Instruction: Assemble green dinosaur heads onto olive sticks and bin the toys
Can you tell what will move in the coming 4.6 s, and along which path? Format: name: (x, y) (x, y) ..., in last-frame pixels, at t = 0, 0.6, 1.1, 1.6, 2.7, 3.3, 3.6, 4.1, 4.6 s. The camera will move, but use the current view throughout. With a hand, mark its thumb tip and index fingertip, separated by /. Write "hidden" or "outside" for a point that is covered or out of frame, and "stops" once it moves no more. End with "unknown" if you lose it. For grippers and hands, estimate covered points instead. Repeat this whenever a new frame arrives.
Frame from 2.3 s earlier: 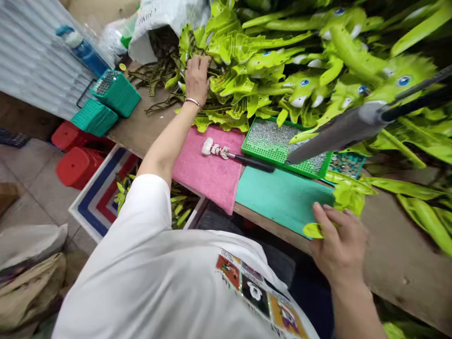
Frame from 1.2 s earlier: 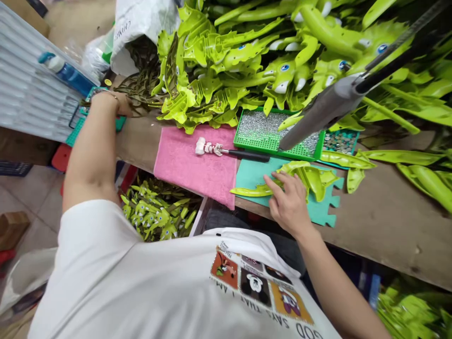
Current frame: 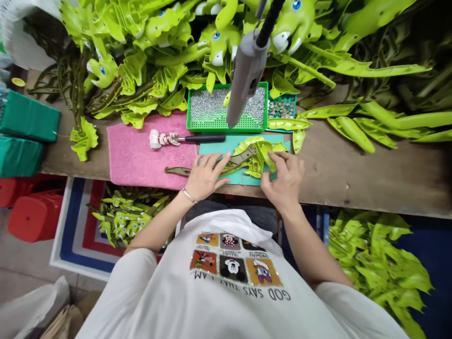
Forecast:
green dinosaur head half, hollow inner shell: (258, 155) (256, 151) (256, 149) (254, 150) (254, 166) (252, 165) (249, 164) (257, 163) (251, 163)
olive branching plastic stick: (208, 169) (200, 170) (204, 170) (202, 170) (196, 162) stops
left hand: (227, 178)/(226, 154) (215, 176)/(221, 158) (226, 176)/(229, 160) (231, 171)/(234, 157) (232, 172)/(238, 158) stops
right hand: (267, 171)/(265, 155) (252, 170)/(251, 169) (252, 168)/(246, 155) (252, 167)/(245, 155) (285, 111)/(280, 97) (260, 173)/(267, 161) (256, 175)/(255, 166) (275, 116)/(272, 108) (264, 157)/(271, 147)

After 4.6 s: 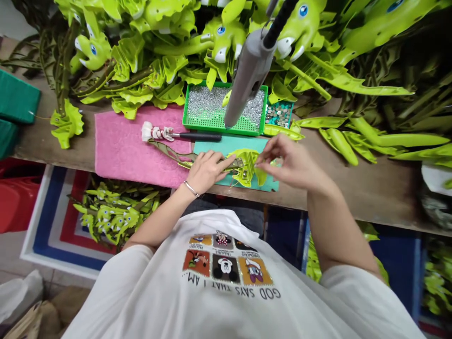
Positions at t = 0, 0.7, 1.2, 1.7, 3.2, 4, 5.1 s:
left hand: (227, 171)/(234, 157) (228, 175)/(235, 173) (237, 173)/(236, 174) (238, 177)/(235, 174) (227, 185)/(241, 184) (227, 188)/(239, 187) (231, 194)/(242, 188)
right hand: (258, 161)/(266, 152) (251, 173)/(255, 169) (233, 184)/(236, 163) (246, 178)/(246, 168) (247, 189)/(242, 189) (251, 188)/(249, 187) (247, 185)/(256, 186)

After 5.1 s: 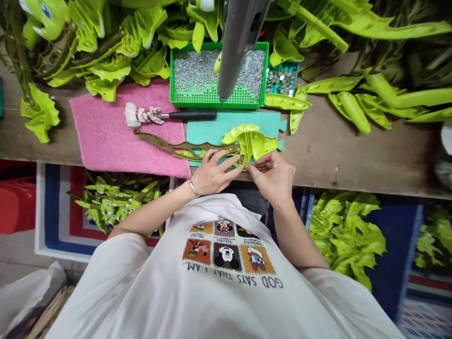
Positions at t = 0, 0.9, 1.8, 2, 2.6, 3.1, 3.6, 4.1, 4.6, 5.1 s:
olive branching plastic stick: (186, 148) (188, 146) (187, 148) (186, 149) (186, 150) (186, 147) (189, 149) (159, 139) (164, 141) (165, 141)
green dinosaur head half with blue eye: outside outside outside outside outside outside (316, 153) (245, 146) stops
left hand: (230, 177)/(242, 170) (235, 173)/(241, 165) (240, 180)/(243, 163) (241, 180)/(244, 163) (237, 182)/(244, 164) (236, 182)/(246, 165) (237, 181)/(246, 165) (228, 186)/(237, 179) (218, 157)/(213, 142) (218, 158)/(217, 146)
right hand: (247, 166)/(257, 166) (250, 167)/(258, 168) (250, 162)/(254, 167) (304, 66)/(295, 66) outside outside (333, 168)/(340, 156) (272, 151)/(269, 143) stops

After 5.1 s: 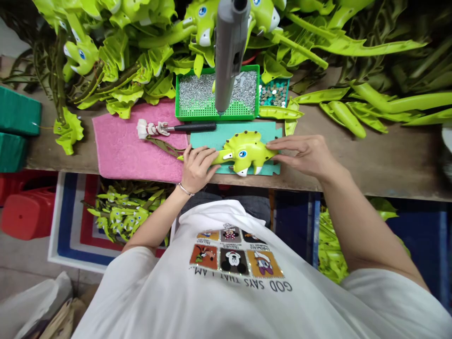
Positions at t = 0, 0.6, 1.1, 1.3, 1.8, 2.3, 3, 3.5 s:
olive branching plastic stick: (172, 150) (174, 150) (164, 140) (161, 139) (171, 134) (173, 133) (174, 150) (179, 150)
green dinosaur head half with blue eye: (244, 154) (244, 153) (244, 136) (241, 134) (244, 135) (241, 128) (247, 155) (250, 155)
left hand: (219, 164)/(218, 154) (222, 164)/(221, 154) (220, 152)/(221, 136) (222, 149)/(222, 134) (180, 146)/(184, 135) (183, 139)/(187, 131) (233, 178)/(225, 142) (246, 180)/(241, 145)
right hand: (271, 155)/(265, 150) (265, 150)/(265, 149) (243, 163)/(245, 151) (244, 150)/(246, 146) (213, 139)/(211, 139) (184, 137)/(187, 139) (277, 157)/(276, 146) (252, 188)/(260, 187)

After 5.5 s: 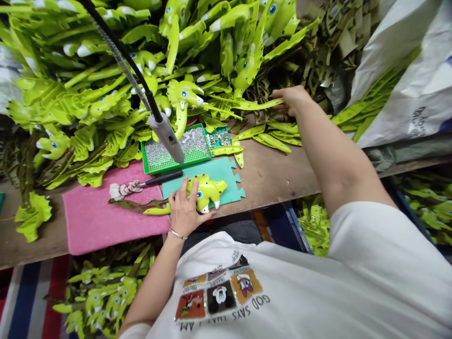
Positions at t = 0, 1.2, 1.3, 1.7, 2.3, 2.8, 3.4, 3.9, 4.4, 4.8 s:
olive branching plastic stick: (141, 205) (141, 205) (140, 207) (138, 208) (140, 210) (138, 213) (86, 190) (105, 184) (90, 185) (89, 183)
green dinosaur head half with blue eye: (204, 192) (205, 191) (206, 192) (205, 195) (204, 199) (200, 204) (175, 207) (166, 206) (163, 202) (168, 202)
olive branching plastic stick: hidden hidden (325, 153) (302, 172) (252, 162) (252, 171) (246, 188) (238, 197) (224, 194) (226, 196)
left hand: (212, 208)/(196, 181) (214, 210)/(198, 182) (214, 209)/(199, 183) (213, 213)/(199, 186) (211, 217)/(201, 192) (208, 217)/(200, 193) (183, 217)/(180, 199) (176, 216)/(169, 199) (175, 212)/(169, 199) (179, 211)/(172, 197)

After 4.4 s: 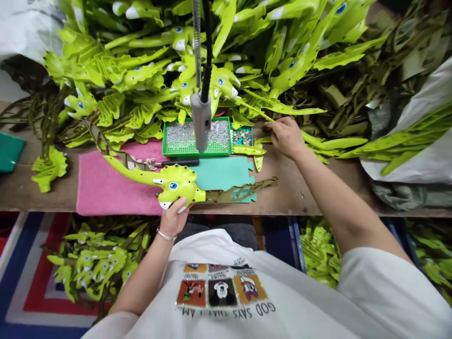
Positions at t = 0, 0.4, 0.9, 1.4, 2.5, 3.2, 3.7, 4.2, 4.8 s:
olive branching plastic stick: (113, 151) (113, 149) (115, 149) (118, 157) (118, 174) (126, 172) (119, 171) stops
green dinosaur head half with blue eye: (177, 186) (181, 186) (187, 185) (183, 186) (170, 192) (162, 191) (165, 185) stops
olive branching plastic stick: (239, 192) (241, 194) (248, 188) (243, 192) (245, 186) (244, 191) (251, 177) (244, 179) (245, 179)
small narrow green plastic piece: (276, 140) (276, 140) (276, 140) (276, 140) (276, 140) (274, 138) (248, 192) (241, 191) (241, 189)
left hand: (187, 197)/(181, 184) (192, 198)/(185, 182) (197, 197)/(192, 182) (203, 199)/(198, 188) (209, 218)/(212, 202) (199, 202)/(206, 193) (219, 206)/(209, 186) (216, 208)/(209, 187) (220, 206)/(211, 186)
right hand: (271, 134)/(260, 127) (265, 137)/(257, 131) (214, 203)/(205, 182) (209, 201)/(200, 185) (206, 204)/(206, 200) (278, 145)/(272, 138) (233, 195)/(239, 187) (227, 200)/(231, 186) (227, 196)/(233, 186)

